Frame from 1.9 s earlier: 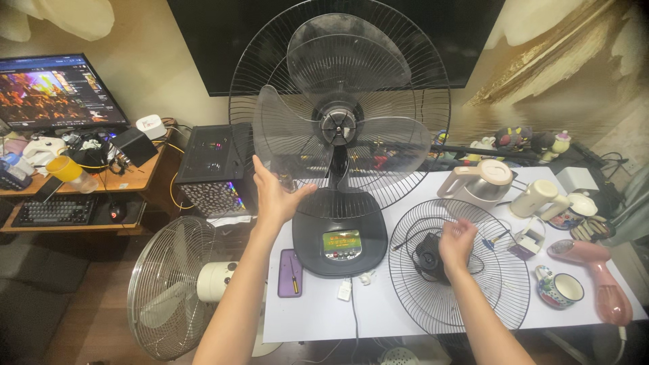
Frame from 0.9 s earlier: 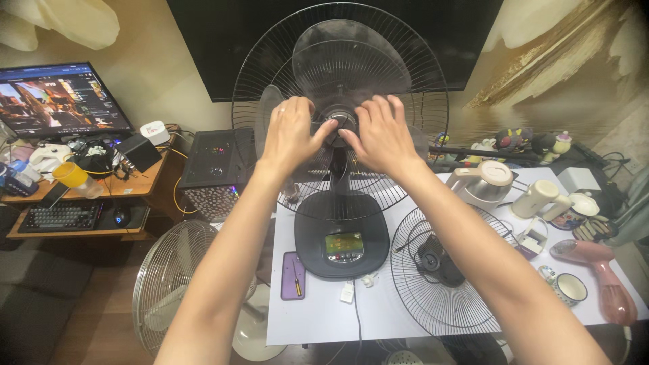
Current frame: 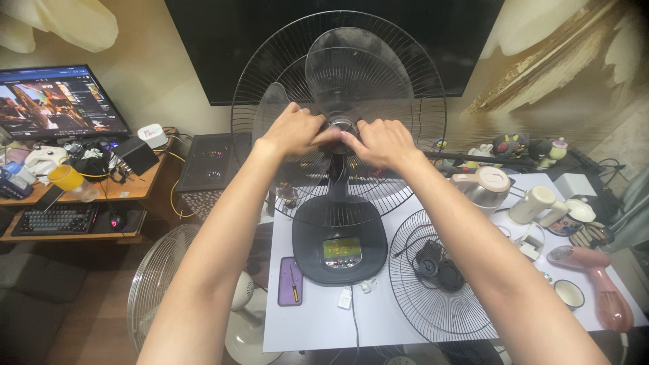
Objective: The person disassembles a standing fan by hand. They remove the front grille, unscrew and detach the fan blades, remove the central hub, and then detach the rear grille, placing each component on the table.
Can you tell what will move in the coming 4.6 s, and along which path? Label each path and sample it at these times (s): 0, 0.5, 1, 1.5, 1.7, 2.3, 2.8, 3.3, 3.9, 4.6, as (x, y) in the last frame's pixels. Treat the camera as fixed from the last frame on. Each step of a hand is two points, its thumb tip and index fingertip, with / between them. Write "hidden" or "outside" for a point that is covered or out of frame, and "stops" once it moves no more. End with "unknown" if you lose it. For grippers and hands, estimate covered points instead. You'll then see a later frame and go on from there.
left hand: (341, 135)/(317, 131) (347, 128)/(320, 134) (346, 126)/(325, 125) (347, 126)/(322, 128) (348, 125)/(323, 131) (332, 134)/(326, 101) (288, 86)/(265, 41) (292, 84)/(271, 73) (290, 91)/(265, 54) (287, 93)/(258, 68)
right hand: (342, 136)/(366, 135) (342, 139)/(365, 136) (340, 138)/(365, 137) (343, 140)/(367, 139) (341, 138)/(367, 136) (344, 140)/(369, 138) (323, 128)/(362, 146) (320, 125)/(359, 139) (321, 139)/(360, 126) (318, 145)/(360, 132)

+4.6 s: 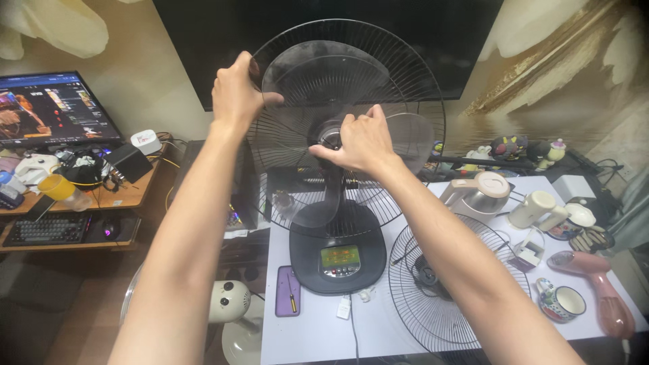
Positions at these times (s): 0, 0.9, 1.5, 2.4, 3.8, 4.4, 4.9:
black wire rear fan grille: (342, 128) (329, 126) stops
left hand: (282, 100)/(252, 75) (336, 182)/(330, 178) (335, 149)/(315, 139) (333, 149)/(317, 132) (336, 148)/(317, 128) (338, 147)/(324, 135) (342, 155)/(324, 134)
right hand: (314, 152)/(357, 138) (343, 134)/(355, 150) (340, 146)/(349, 157) (307, 164)/(344, 124) (316, 141)/(349, 126) (319, 142)/(351, 125) (322, 149)/(354, 133)

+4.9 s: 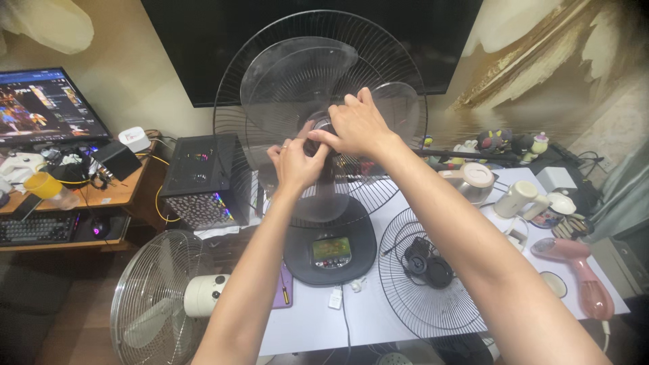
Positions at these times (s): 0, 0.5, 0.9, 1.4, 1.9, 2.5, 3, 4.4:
left hand: (331, 145)/(312, 124) (244, 123)/(251, 112) (230, 91)/(208, 75) (237, 113)/(233, 101) (239, 112)/(236, 101) (238, 113)/(234, 103) (238, 116)/(236, 107) (243, 139)/(236, 118)
right hand: (311, 138)/(342, 123) (322, 154)/(342, 121) (312, 158)/(318, 110) (313, 152)/(297, 125) (317, 152)/(307, 124) (316, 152)/(308, 125) (317, 152)/(307, 127) (310, 150)/(304, 128)

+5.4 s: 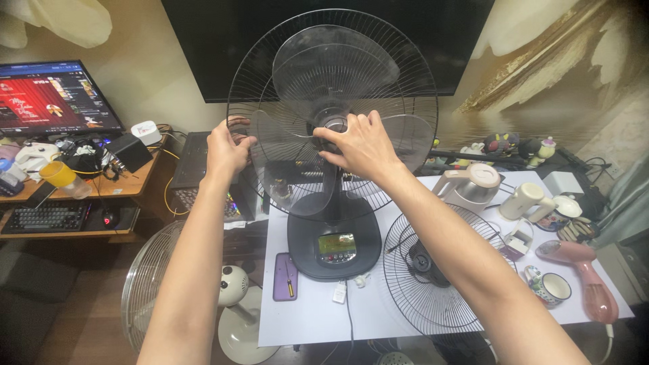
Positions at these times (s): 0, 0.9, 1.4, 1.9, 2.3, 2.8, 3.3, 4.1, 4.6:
translucent three-blade fan propeller: (334, 133) (334, 137) (352, 134) (348, 138) (355, 142) (382, 154) (414, 160) (420, 194) (433, 259)
right hand: (323, 155)/(317, 132) (322, 159)/(314, 138) (331, 152)/(327, 121) (331, 155)/(329, 127) (336, 159)/(336, 129) (387, 148)/(387, 118) (445, 154)/(426, 125) (452, 179)/(424, 156) (450, 244)/(418, 233)

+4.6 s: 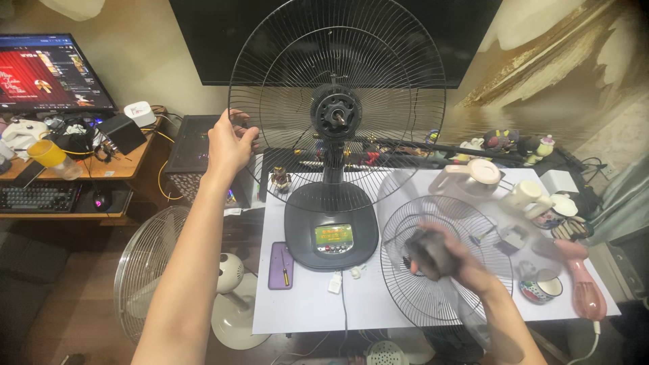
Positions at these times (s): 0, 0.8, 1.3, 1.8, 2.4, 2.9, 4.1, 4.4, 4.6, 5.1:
translucent three-blade fan propeller: (431, 251) (438, 280) (444, 266) (444, 257) (440, 254) (439, 262) stops
left hand: (256, 130)/(247, 117) (255, 130)/(246, 117) (255, 129)/(247, 117) (254, 128)/(247, 115) (254, 129)/(246, 115) (253, 129)/(245, 116) (247, 132)/(243, 120) (248, 132)/(244, 119) (247, 125)/(243, 113) (245, 100)/(243, 89)
right hand: (449, 237)/(416, 225) (424, 287)/(419, 264) (435, 266)/(441, 249) (433, 251)/(444, 243) (422, 264)/(448, 243) (424, 270)/(448, 249) (425, 122)/(426, 119) (426, 132)/(427, 128) (424, 135)/(425, 131) (411, 157)/(413, 154)

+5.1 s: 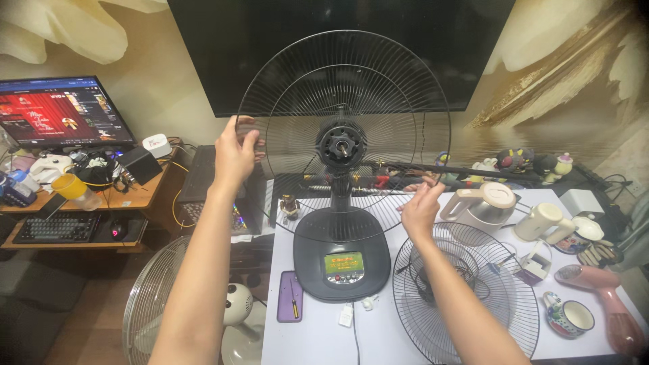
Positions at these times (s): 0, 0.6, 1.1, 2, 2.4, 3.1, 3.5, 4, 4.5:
left hand: (256, 131)/(254, 121) (259, 120)/(255, 113) (257, 151)/(251, 145) (259, 164)/(254, 157) stops
right hand: (422, 183)/(424, 179) (416, 195)/(419, 191) (436, 170)/(437, 164) (420, 155)/(453, 138) (347, 170)/(353, 136) (336, 161)/(346, 136) (335, 161)/(351, 142) (337, 158)/(353, 142) (334, 157)/(351, 131)

